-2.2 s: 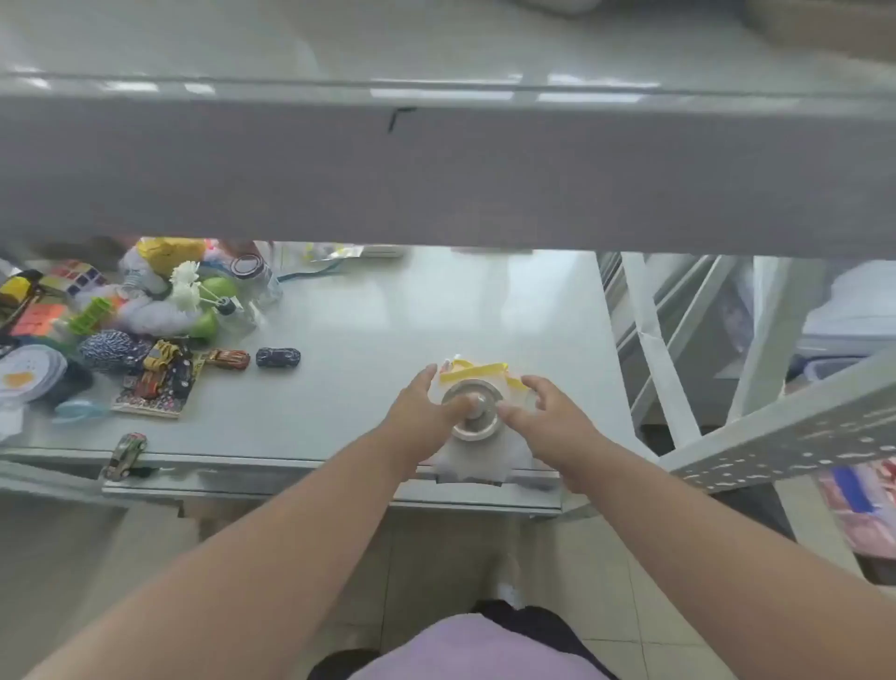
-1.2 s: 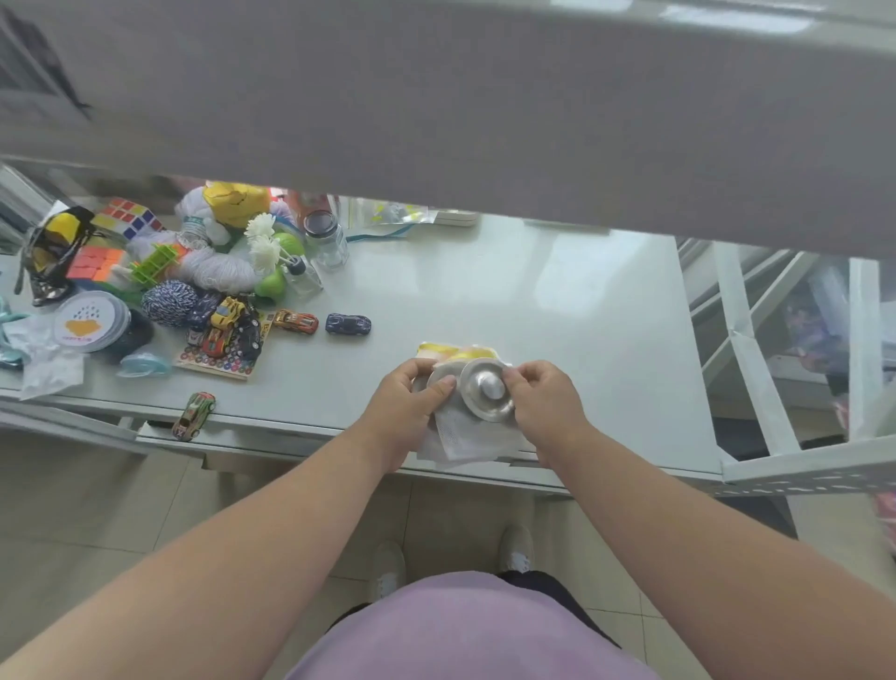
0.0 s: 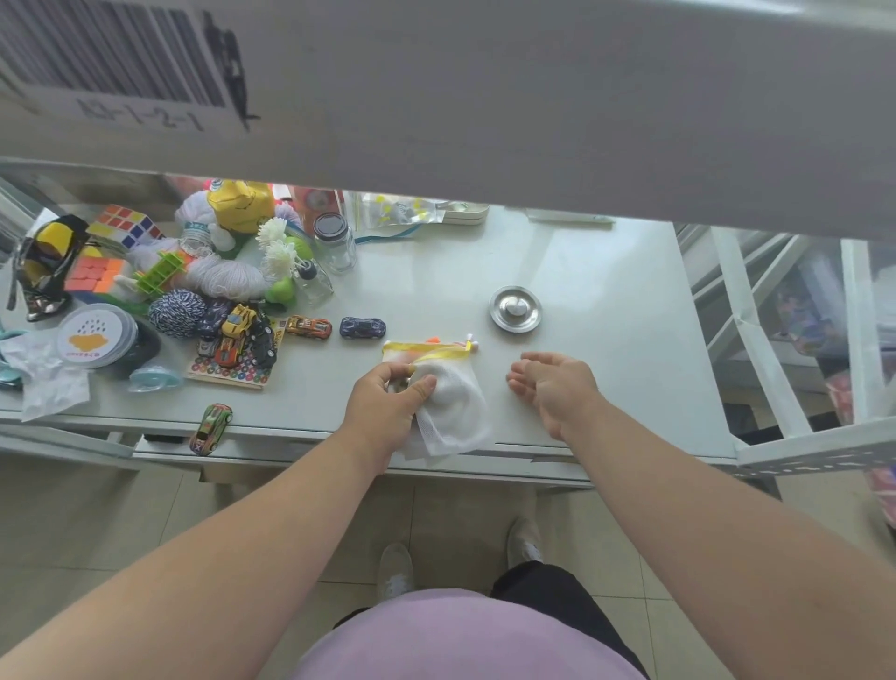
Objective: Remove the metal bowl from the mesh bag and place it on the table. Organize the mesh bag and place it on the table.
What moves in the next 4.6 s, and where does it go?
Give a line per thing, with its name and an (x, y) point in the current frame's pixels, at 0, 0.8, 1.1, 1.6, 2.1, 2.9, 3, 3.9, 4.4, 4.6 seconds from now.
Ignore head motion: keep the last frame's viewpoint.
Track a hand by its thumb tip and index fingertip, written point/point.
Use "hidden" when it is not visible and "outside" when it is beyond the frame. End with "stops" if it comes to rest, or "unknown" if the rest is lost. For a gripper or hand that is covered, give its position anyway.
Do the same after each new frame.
small metal bowl: hidden hidden hidden (523, 368) (512, 342) stops
small metal bowl: hidden hidden hidden hidden hidden hidden (488, 404) hidden hidden (542, 412)
mesh bag with yellow trim: (441, 400) (454, 399) (455, 402) (425, 398) (428, 407) (442, 403) (434, 400) (481, 390) (594, 363) (615, 358)
left hand: (432, 378)/(420, 375) (425, 374)/(435, 383) (426, 375)/(436, 384) (393, 376)/(397, 364) (393, 381)/(404, 384) (412, 389)/(417, 392) (407, 386)/(412, 388) (471, 376)/(482, 352) (559, 347)/(562, 322) (571, 351)/(574, 320)
right hand: (518, 367)/(522, 362) (475, 400)/(470, 397) (476, 403)/(475, 400) (536, 377)/(539, 377) (485, 401)/(484, 401) (485, 409)/(494, 409) (503, 407)/(510, 409) (504, 363)/(500, 392) (602, 350)/(598, 355) (628, 342)/(620, 336)

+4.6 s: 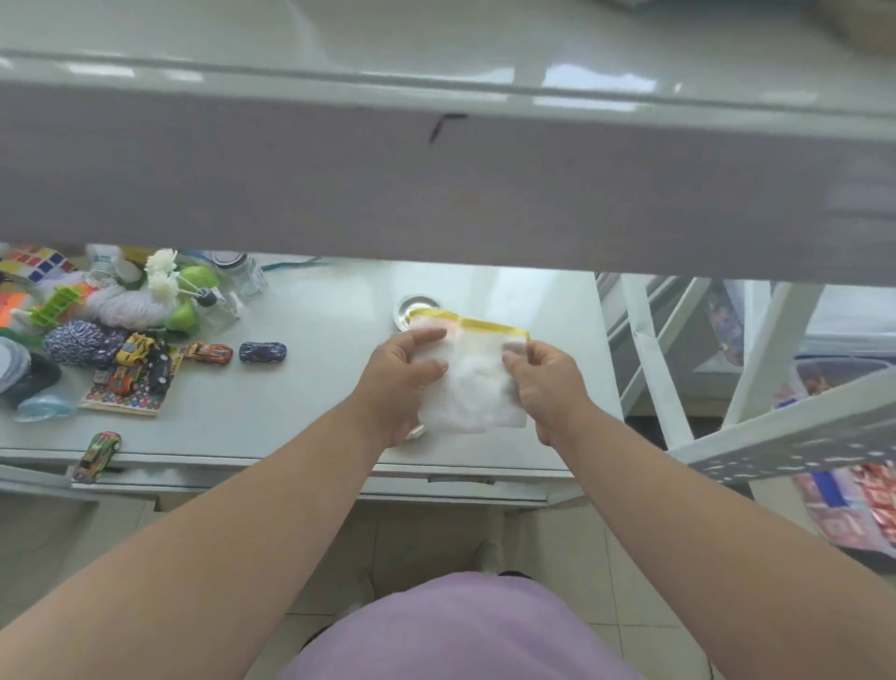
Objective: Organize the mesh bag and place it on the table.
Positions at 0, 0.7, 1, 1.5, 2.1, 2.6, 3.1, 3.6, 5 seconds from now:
mesh bag with yellow trim: (469, 374) (489, 342) stops
mesh bag with yellow trim: hidden (412, 379) (443, 378) (522, 381) (562, 341) stops
mesh bag with pink trim: hidden hidden hidden (437, 404) (427, 410) (442, 406) (483, 429) (479, 424) (456, 430)
mesh bag with orange trim: hidden hidden hidden hidden hidden hidden (400, 423) (421, 429) (569, 417)
left hand: (442, 368)/(449, 337) (399, 373)/(393, 329) (437, 365)/(431, 326) (434, 373)/(439, 346) (407, 388)/(407, 357) (447, 377)/(439, 348) (401, 399)/(399, 355) (417, 404)/(415, 362) (433, 405)/(445, 378)
right hand: (509, 357)/(501, 352) (516, 331)/(529, 318) (478, 349)/(483, 368) (551, 357)/(545, 369) (594, 333)/(596, 332) (446, 376)/(452, 385) (490, 412)/(518, 390) (475, 415)/(516, 379) (486, 414)/(493, 393)

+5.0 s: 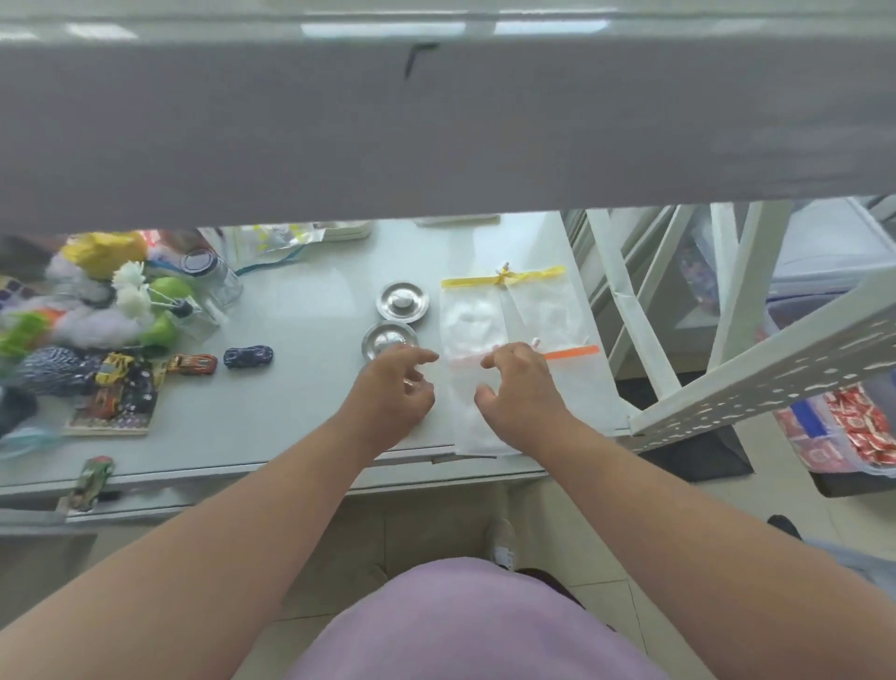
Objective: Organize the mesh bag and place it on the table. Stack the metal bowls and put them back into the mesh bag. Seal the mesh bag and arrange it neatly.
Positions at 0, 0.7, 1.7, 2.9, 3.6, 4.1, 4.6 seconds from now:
small metal bowl: (402, 303) (400, 301) (380, 295) stops
left hand: (430, 388)/(438, 360) (397, 391)/(378, 327) (397, 377)/(383, 322) (381, 382)/(381, 340) (364, 455)/(381, 406) (344, 462)/(362, 415) (434, 331)/(441, 309)
right hand: (484, 389)/(487, 369) (413, 347)/(409, 302) (406, 371)/(396, 333) (400, 380)/(398, 368) (405, 441)/(388, 407) (393, 448)/(376, 415) (513, 315)/(508, 309)

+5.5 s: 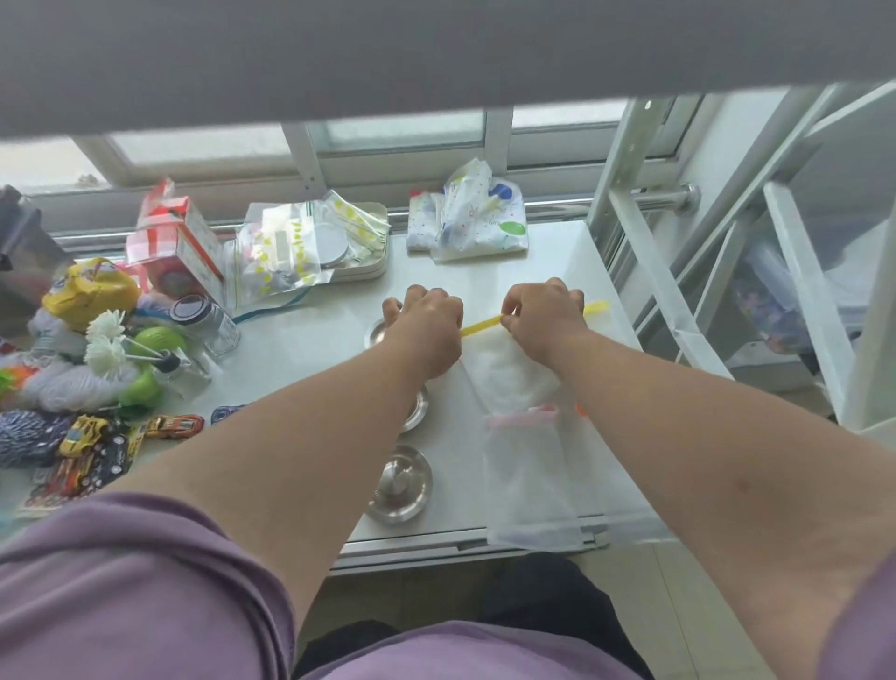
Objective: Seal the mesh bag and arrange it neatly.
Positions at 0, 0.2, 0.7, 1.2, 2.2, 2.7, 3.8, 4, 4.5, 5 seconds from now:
mesh bag with yellow trim: (507, 365) (489, 362) (497, 356) (506, 360) (485, 352) stops
mesh bag with yellow trim: (599, 317) (599, 317) (599, 317) (599, 317) (599, 350) (594, 347) (586, 351) stops
mesh bag with pink trim: (529, 477) (529, 477) (529, 477) (529, 477) (529, 477) (529, 477) (499, 473) (500, 475) (495, 471) (492, 468)
left hand: (437, 327)/(457, 329) (423, 315)/(448, 314) (489, 371)/(479, 349) (491, 377)/(486, 335) (576, 378)/(566, 339) (577, 380)/(567, 336) (481, 494)/(473, 444) (484, 502)/(478, 442) (477, 503)/(465, 450) (478, 498)/(464, 445)
right hand: (505, 312)/(505, 316) (506, 310)/(502, 310) (501, 354)/(500, 329) (528, 350)/(530, 328) (591, 388)/(606, 356) (590, 388)/(605, 354) (496, 484)/(496, 435) (510, 492)/(512, 442) (505, 484)/(504, 436) (501, 480)/(498, 430)

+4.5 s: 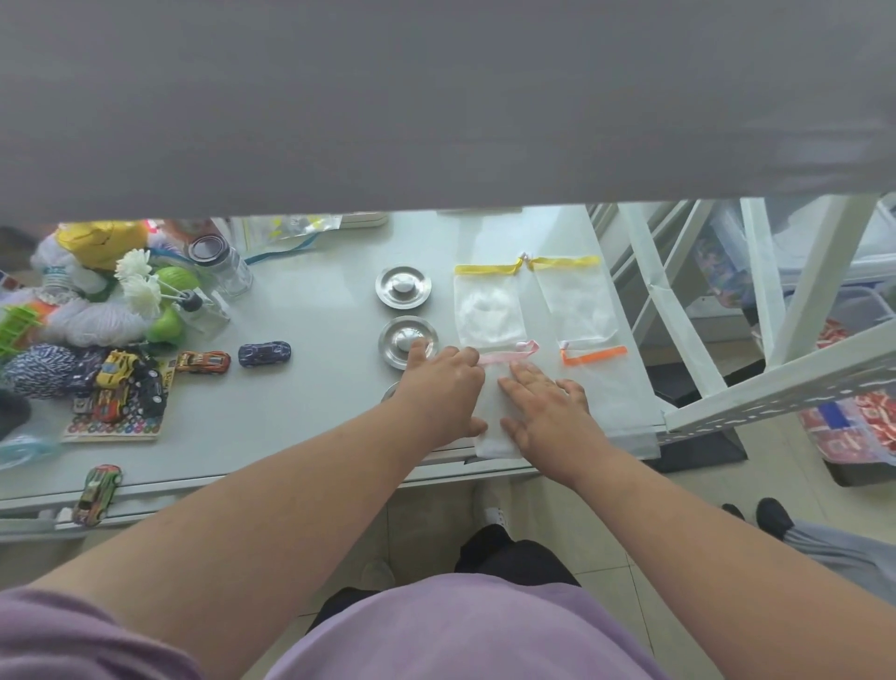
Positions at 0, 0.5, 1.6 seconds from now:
mesh bag with pink trim: (497, 401) (494, 399) (487, 370)
left hand: (483, 426)/(471, 384) (484, 422)/(470, 380) (580, 428)/(585, 389)
right hand: (505, 411)/(504, 373) (503, 408)/(499, 368) (601, 402)/(596, 376)

